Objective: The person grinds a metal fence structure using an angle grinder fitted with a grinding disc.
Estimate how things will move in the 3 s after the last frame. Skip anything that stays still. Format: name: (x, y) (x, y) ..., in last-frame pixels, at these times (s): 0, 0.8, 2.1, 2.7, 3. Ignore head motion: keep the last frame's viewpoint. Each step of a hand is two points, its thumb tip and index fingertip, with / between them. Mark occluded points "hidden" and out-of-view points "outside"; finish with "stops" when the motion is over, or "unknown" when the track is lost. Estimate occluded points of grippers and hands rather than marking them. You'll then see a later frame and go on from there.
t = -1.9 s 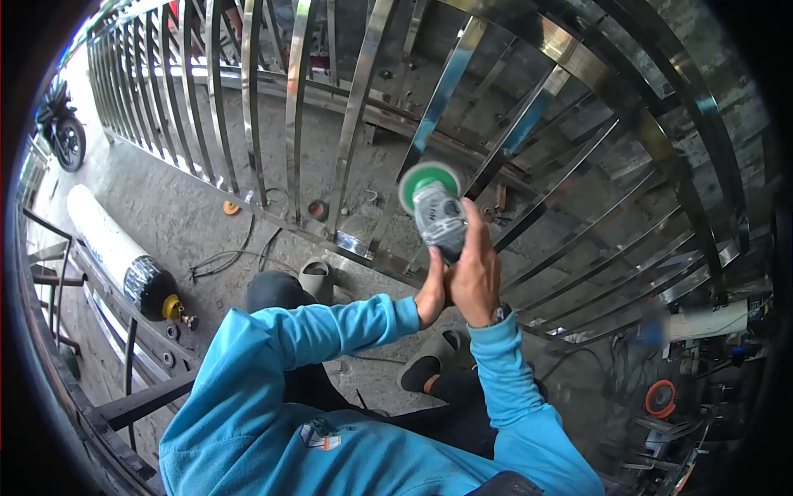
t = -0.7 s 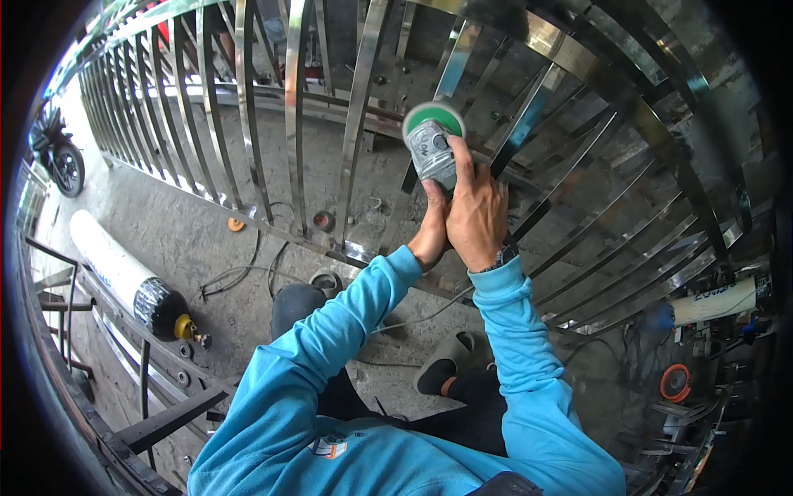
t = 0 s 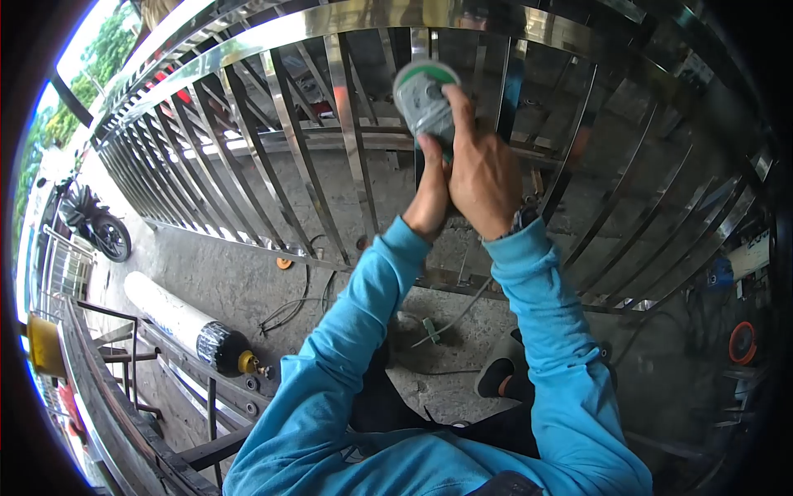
green angle grinder with polishing disc: (436, 129) (429, 110) (442, 225) (430, 216) (442, 183)
left hand: (417, 136)/(463, 126) (403, 116)/(451, 108) (415, 243)/(443, 214) unknown
right hand: (426, 135)/(454, 88) (412, 116)/(440, 69) (429, 242)/(433, 197) (416, 232)/(426, 189) (428, 197)/(444, 150)

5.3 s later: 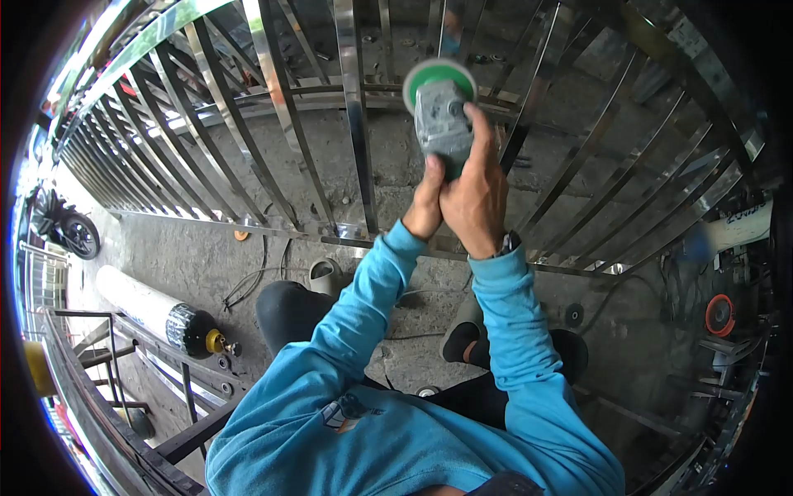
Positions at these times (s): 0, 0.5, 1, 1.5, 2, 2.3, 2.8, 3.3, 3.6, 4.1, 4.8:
green angle grinder with polishing disc: (447, 143) (456, 149) (452, 134) (447, 130) (434, 114) (446, 97) (456, 110) (458, 106) (467, 63) (441, 222) (431, 219)
right hand: (429, 154)/(476, 106) (439, 160)/(488, 117) (433, 145)/(483, 101) (429, 141)/(480, 96) (417, 125)/(468, 75) (430, 109)/(483, 63) (441, 123)/(496, 76) (443, 118)/(498, 75) (448, 75)/(507, 34) (431, 236)/(458, 198) (425, 236)/(443, 196)

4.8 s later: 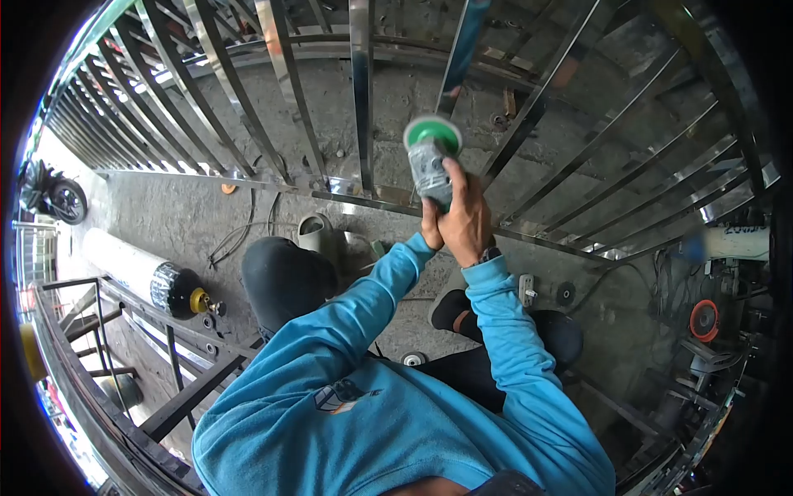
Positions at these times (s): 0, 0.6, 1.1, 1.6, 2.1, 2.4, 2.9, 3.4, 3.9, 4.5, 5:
green angle grinder with polishing disc: (435, 182) (443, 189) (410, 202) (289, 115) (262, 42) (242, 2) (246, 9) outside (279, 111) (313, 171) (274, 100)
left hand: (419, 198)/(452, 175) (427, 208)/(456, 187) (391, 220)/(422, 200) (275, 139)/(319, 100) (230, 71)/(290, 32) (202, 27)/outside (213, 37)/outside (198, 19)/outside (261, 139)/(303, 106) (301, 175)/(330, 147) (259, 121)/(304, 86)
right hand: (427, 200)/(452, 159) (428, 204)/(459, 172) (397, 222)/(419, 177) (282, 127)/(281, 77) (246, 61)/(253, 4) (231, 13)/outside (223, 29)/outside (216, 5)/outside (269, 128)/(267, 83) (309, 184)/(300, 147) (264, 123)/(258, 72)

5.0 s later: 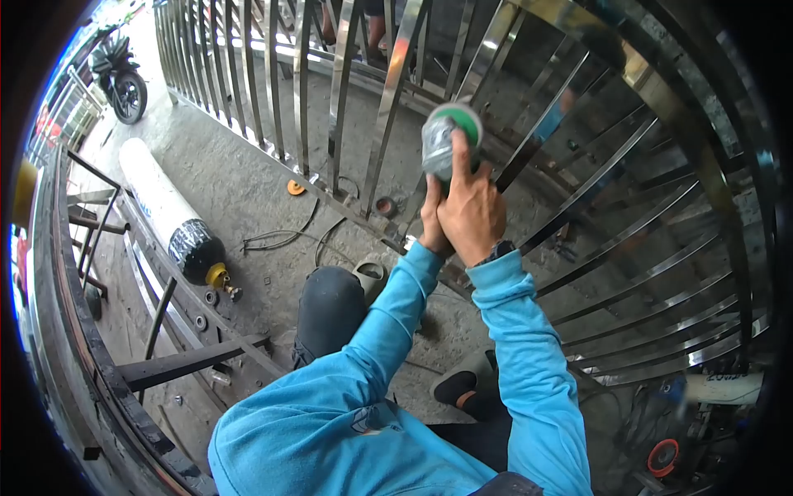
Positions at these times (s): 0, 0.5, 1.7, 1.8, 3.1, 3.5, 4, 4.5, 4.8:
green angle grinder with polishing disc: (449, 160) (391, 128) (410, 24) (406, 27) (408, 17) (388, 83) (378, 136) (372, 185) (431, 206)
left hand: (426, 168)/(466, 159) (363, 142)/(404, 125) (371, 21)/(438, 19) (365, 27)/(433, 21) (368, 19)/(439, 21) (356, 94)/(409, 82) (355, 152)/(392, 141) (352, 197)/(388, 184) (399, 227)/(446, 213)
right hand: (436, 175)/(457, 131) (383, 139)/(389, 96) (399, 33)/outside (394, 39)/outside (398, 32)/outside (382, 100)/(400, 48) (370, 148)/(386, 105) (368, 195)/(370, 153) (417, 223)/(443, 161)

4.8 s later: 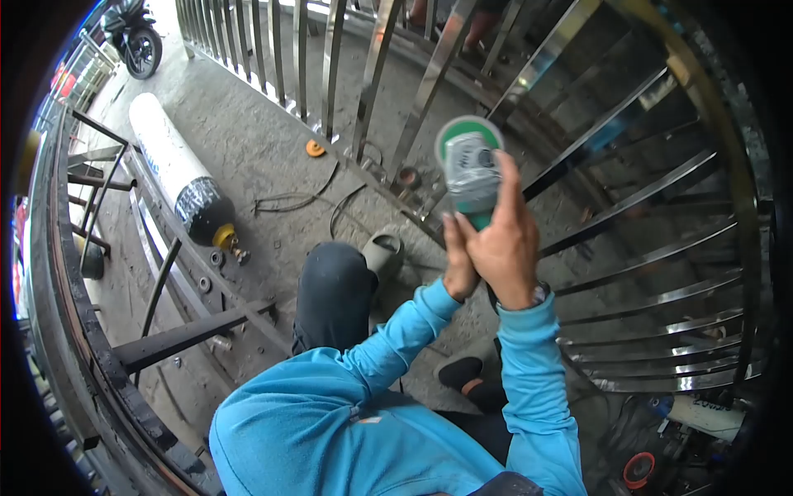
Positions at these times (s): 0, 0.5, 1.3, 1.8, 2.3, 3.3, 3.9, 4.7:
green angle grinder with polishing disc: (477, 196) (534, 341) (561, 386) (562, 390) (540, 374) (538, 378) (530, 367) (513, 356)
green polishing compound bar: (429, 299) (429, 299) (429, 299) hidden hidden (474, 384) (469, 393) (454, 381)
left hand: (439, 214)/(487, 203) (487, 420)/(496, 342) (487, 408)/(526, 396) (427, 320)/(435, 300) (431, 311)/(422, 295) (473, 396)/(470, 365) (466, 411)/(482, 374) (449, 396)/(470, 368)
right hand: (461, 213)/(503, 152) (539, 337)/(578, 307) (585, 386)/(595, 367) (570, 383)/(582, 366) (548, 366)/(557, 351) (555, 368)/(567, 350) (549, 352)/(551, 336) (532, 340)/(528, 332)

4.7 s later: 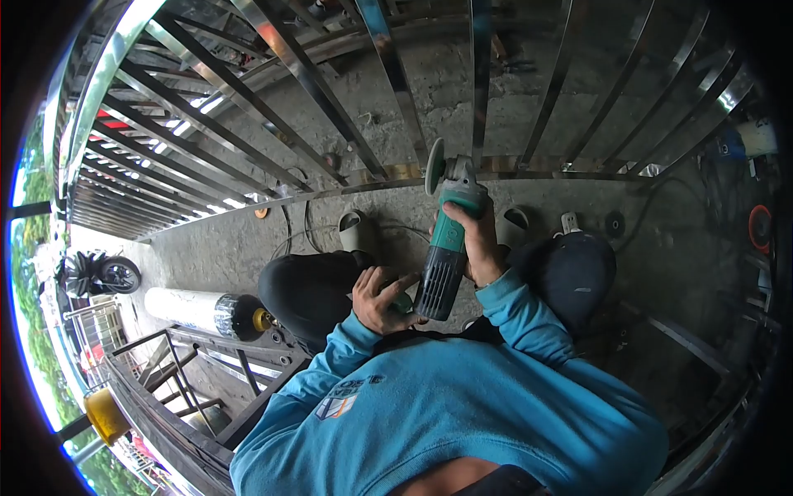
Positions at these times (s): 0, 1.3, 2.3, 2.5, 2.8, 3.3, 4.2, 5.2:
green angle grinder with polishing disc: (451, 233) (447, 233) (433, 240) (440, 235) (448, 232) (443, 241) outside outside
green polishing compound bar: (399, 301) (356, 264) (367, 195) (374, 234) (392, 310) (408, 322) (304, 124) (398, 84)
left hand: (425, 314)/(413, 277) (330, 235)/(358, 227) (365, 184)/(360, 166) (355, 213)/(366, 198) (428, 335)/(412, 278) (423, 320)/(423, 289) (319, 155)/(239, 44) (442, 50)/outside
right hand: (447, 205)/(451, 198) (435, 215)/(460, 187) (413, 233)/(440, 187) (429, 220)/(444, 183) (451, 206)/(431, 207) (430, 219)/(442, 200) (234, 22)/outside unknown

